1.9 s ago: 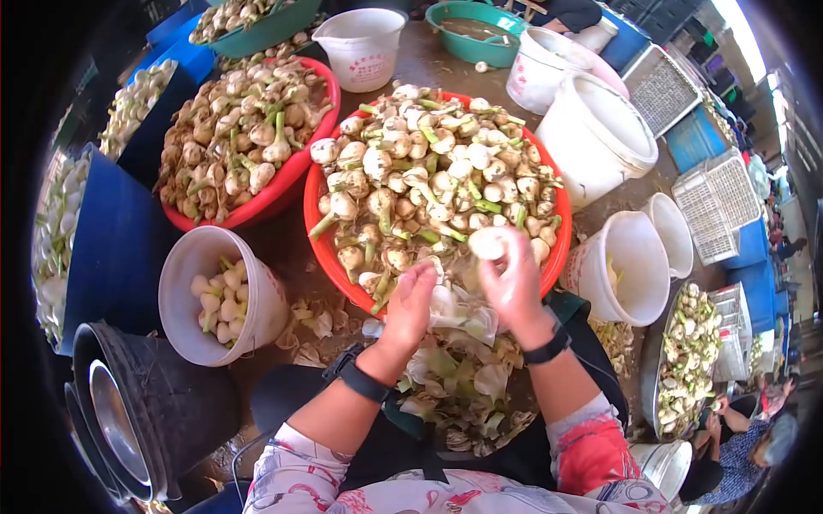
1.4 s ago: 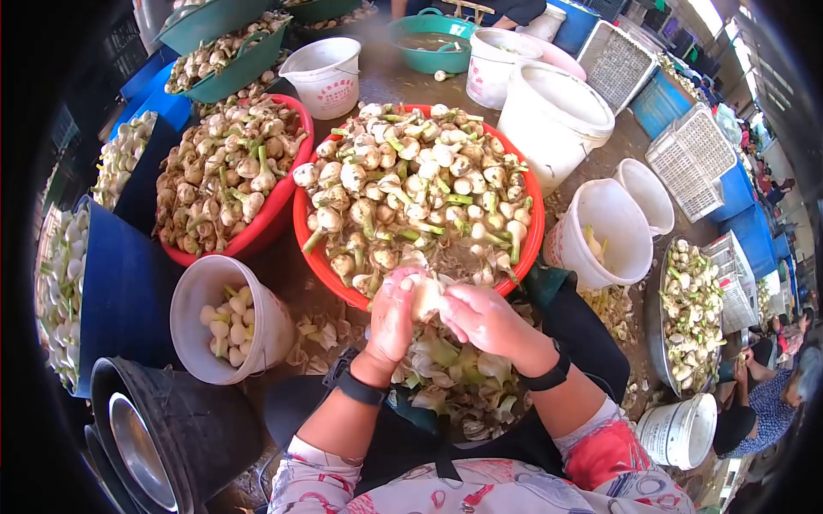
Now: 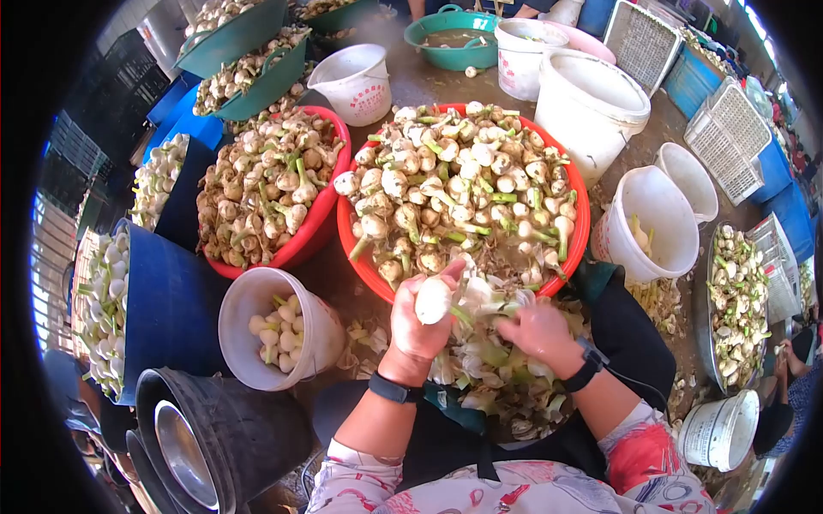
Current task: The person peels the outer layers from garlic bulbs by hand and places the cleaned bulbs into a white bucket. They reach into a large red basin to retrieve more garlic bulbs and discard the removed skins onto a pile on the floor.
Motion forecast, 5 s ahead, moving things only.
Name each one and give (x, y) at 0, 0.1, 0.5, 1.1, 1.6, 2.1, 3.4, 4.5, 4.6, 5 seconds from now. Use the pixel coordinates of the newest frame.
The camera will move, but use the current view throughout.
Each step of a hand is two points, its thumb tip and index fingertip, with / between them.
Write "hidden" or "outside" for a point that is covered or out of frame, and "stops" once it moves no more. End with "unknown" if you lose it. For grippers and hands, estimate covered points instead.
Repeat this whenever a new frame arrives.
garlic bulb with green stem: (433, 301) (448, 302) (471, 309) (498, 329) (518, 346) (477, 325) (481, 301) (476, 329) (466, 309) (531, 238)
left hand: (409, 276)/(443, 280) (423, 281)/(462, 286) (449, 279)/(494, 292) (505, 338)/(498, 314) (526, 354)/(533, 343) (473, 304)/(490, 300) (480, 307)/(487, 286) (464, 296)/(490, 306) (451, 285)/(474, 289) (428, 281)/(438, 280)
right hand: (505, 327)/(520, 326) (487, 313)/(488, 306) (497, 320)/(495, 325) (513, 336)/(511, 352) (536, 347)/(539, 357) (496, 338)/(518, 349) (503, 318)/(514, 309) (526, 278)/(530, 287) (507, 314)/(514, 318) (541, 251)/(544, 255)

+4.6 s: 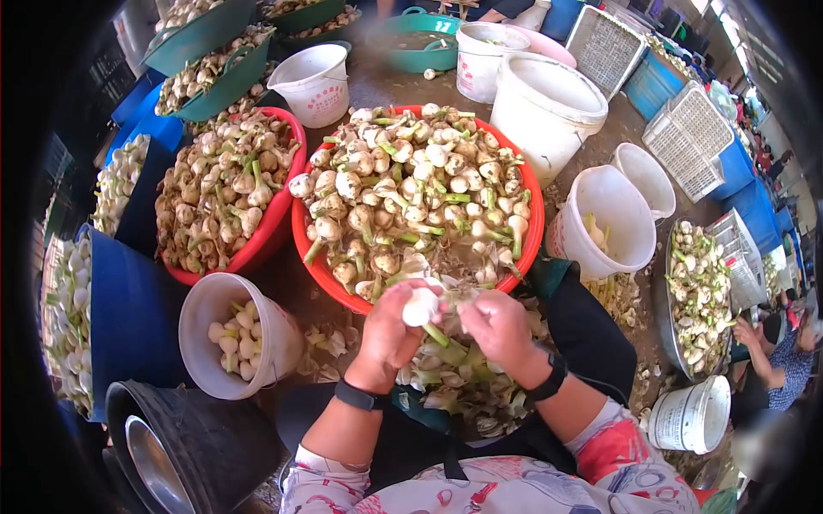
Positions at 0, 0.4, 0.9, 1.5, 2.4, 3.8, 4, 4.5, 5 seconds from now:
garlic bulb with green stem: (420, 308) (485, 237) (412, 277) hidden hidden hidden hidden hidden hidden
garlic bulb with green stem: hidden hidden hidden hidden (414, 272) hidden hidden hidden (507, 315)
left hand: (405, 285)/(428, 288) (382, 281)/(392, 280) (427, 282)/(422, 259) (335, 273)/(346, 269) (409, 271)/(413, 255) (441, 308)/(453, 303) (458, 324)/(462, 314) (493, 333)/(488, 300) (508, 316)/(514, 291)
right hand: (462, 312)/(470, 315) (495, 249)/(498, 253) (439, 294)/(442, 288) (415, 248)/(417, 249) (457, 277)/(449, 252) (504, 334)/(502, 319) (490, 323)/(478, 310) (489, 329)/(483, 312) (533, 310)/(536, 307)

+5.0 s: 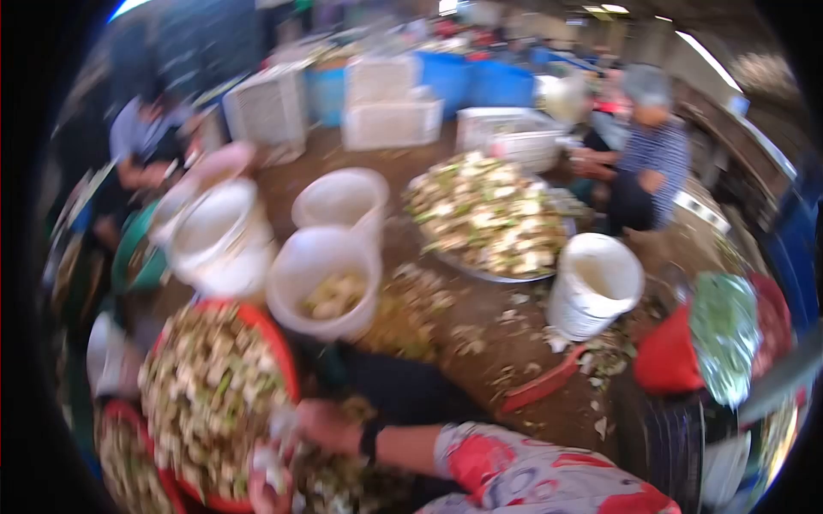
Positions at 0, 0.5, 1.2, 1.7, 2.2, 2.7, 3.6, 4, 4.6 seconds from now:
garlic bulb with green stem: (267, 464) (263, 459) (290, 469) hidden hidden hidden hidden hidden hidden
left hand: (263, 467)/(261, 444) (250, 459)/(260, 453) (276, 462)/(281, 454) (296, 465)/(308, 459) (305, 469)/(311, 466) (306, 470)/(309, 466) (312, 475)/(313, 470) stops
right hand: (303, 428)/(306, 422) (281, 465)/(284, 461) (308, 481)/(314, 479) (329, 491)/(340, 485) (330, 492)/(337, 490) (330, 493)/(336, 490) (330, 501)/(334, 495) (328, 502)/(336, 497) (331, 504)/(341, 498)

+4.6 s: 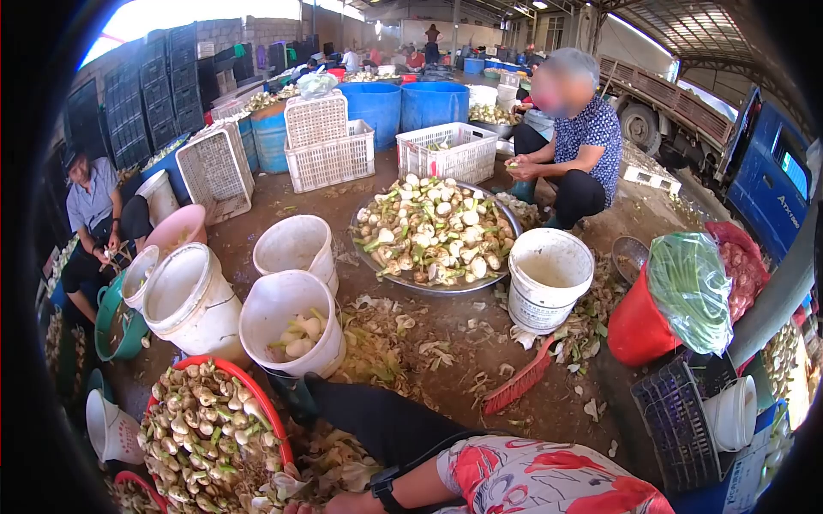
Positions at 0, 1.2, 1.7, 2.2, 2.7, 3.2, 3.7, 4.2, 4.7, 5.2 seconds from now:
garlic bulb with green stem: hidden (246, 452) (226, 447) outside hidden hidden hidden hidden hidden hidden
garlic bulb with thick green stem: hidden hidden hidden hidden hidden (210, 478) outside outside outside outside
left hand: (306, 504)/(307, 503) (249, 509)/(248, 508) (237, 512)/(239, 509) outside/(237, 512) outside (209, 513)/(209, 505) outside outside outside outside
right hand: outside (263, 457)/(269, 456) (238, 452)/(243, 449) outside/(251, 512) (231, 481)/(234, 475) (197, 464)/(202, 473) outside outside outside (244, 513)/(248, 511)

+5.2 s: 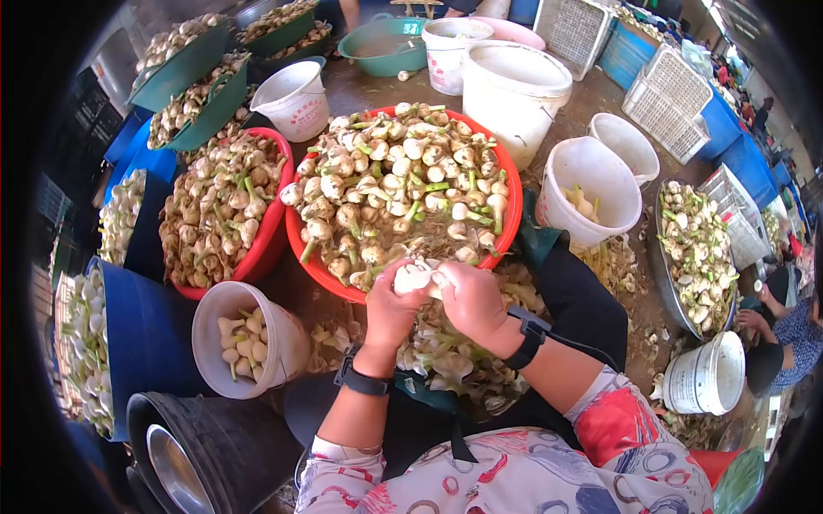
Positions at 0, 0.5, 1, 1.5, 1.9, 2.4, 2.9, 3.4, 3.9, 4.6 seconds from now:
garlic bulb with thick green stem: (413, 279) (311, 271) (347, 275) hidden hidden hidden hidden hidden hidden hidden
garlic bulb with green stem: hidden hidden hidden hidden hidden (381, 256) (402, 283) (371, 274) (415, 283) (381, 270)
left hand: (429, 287)/(415, 264) (297, 264)/(316, 250) (324, 264)/(340, 255) (317, 263)/(324, 258) (348, 246)/(357, 243) (355, 252)/(381, 242) (387, 270)/(403, 264) (351, 253)/(384, 249) (435, 296)/(417, 269) (368, 255)/(396, 259)
right hand: (442, 271)/(445, 273) (413, 245)/(413, 254) (426, 217)/(425, 226) (365, 268)/(372, 252) (408, 245)/(402, 235) (388, 273)/(398, 268) (419, 280)/(433, 298) (438, 300)/(452, 299) (439, 296)/(443, 295) (462, 319)/(467, 319)

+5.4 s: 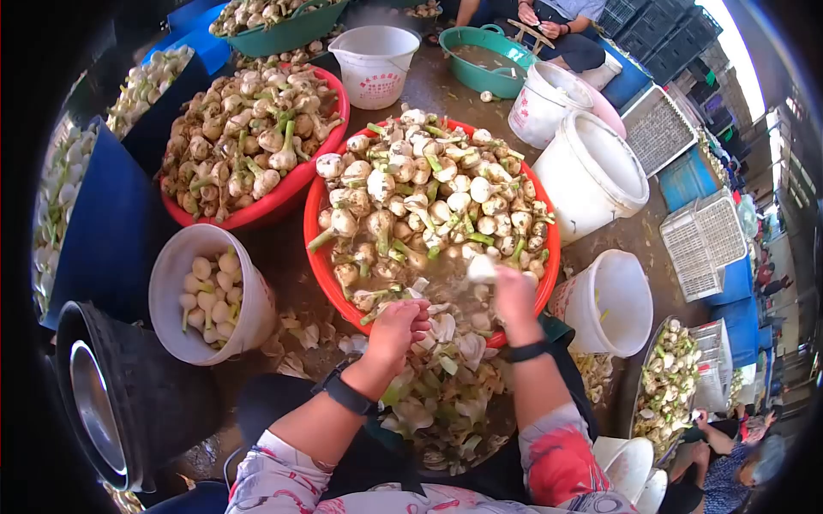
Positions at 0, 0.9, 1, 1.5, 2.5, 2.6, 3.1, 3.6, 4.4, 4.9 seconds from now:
garlic bulb with short green stem: hidden hidden hidden (436, 320) (446, 328) (431, 318) (449, 347) (454, 358) (433, 373) (436, 383)
left hand: (416, 303)/(426, 305) (435, 302)/(445, 308) (430, 294)/(438, 300) (446, 330)/(440, 316) (443, 329)/(455, 311) (432, 321)/(445, 305) (460, 370)/(462, 334) (439, 338)/(463, 339) (414, 323)/(455, 366) (421, 329)/(466, 371)
right hand: (504, 276)/(504, 275) (468, 244)/(478, 241) (468, 241)/(476, 241) (458, 333)/(458, 329) (527, 301)/(515, 304) (549, 304)/(533, 308) (474, 368)/(480, 365) (485, 347)/(472, 354) (468, 386)/(472, 383) (500, 347)/(507, 348)

